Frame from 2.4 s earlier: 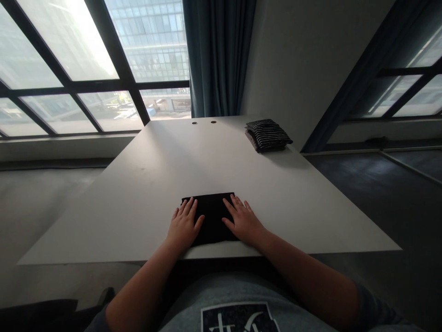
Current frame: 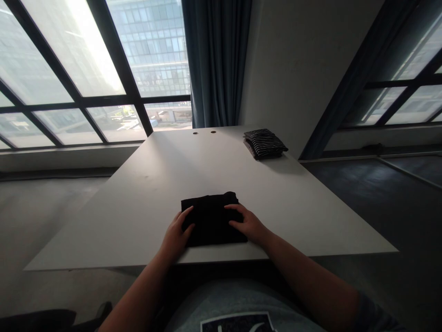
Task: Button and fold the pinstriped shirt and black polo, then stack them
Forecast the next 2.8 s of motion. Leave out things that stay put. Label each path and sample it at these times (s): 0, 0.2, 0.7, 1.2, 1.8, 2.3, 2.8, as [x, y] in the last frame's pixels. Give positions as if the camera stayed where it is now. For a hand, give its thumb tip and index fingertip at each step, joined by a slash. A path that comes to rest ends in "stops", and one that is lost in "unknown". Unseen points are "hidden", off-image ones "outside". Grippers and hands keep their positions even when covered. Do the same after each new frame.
black polo shirt: [211, 219] [211, 219] [212, 219] [227, 203] [246, 130] hidden hidden
left hand: [192, 224]/[192, 207] [192, 224]/[192, 206] [191, 223]/[191, 206] [201, 224]/[201, 206] [201, 224]/[205, 215] stops
right hand: [230, 223]/[225, 208] [231, 222]/[226, 205] [231, 223]/[225, 201] [243, 198]/[231, 181] [255, 130]/[248, 117] unknown

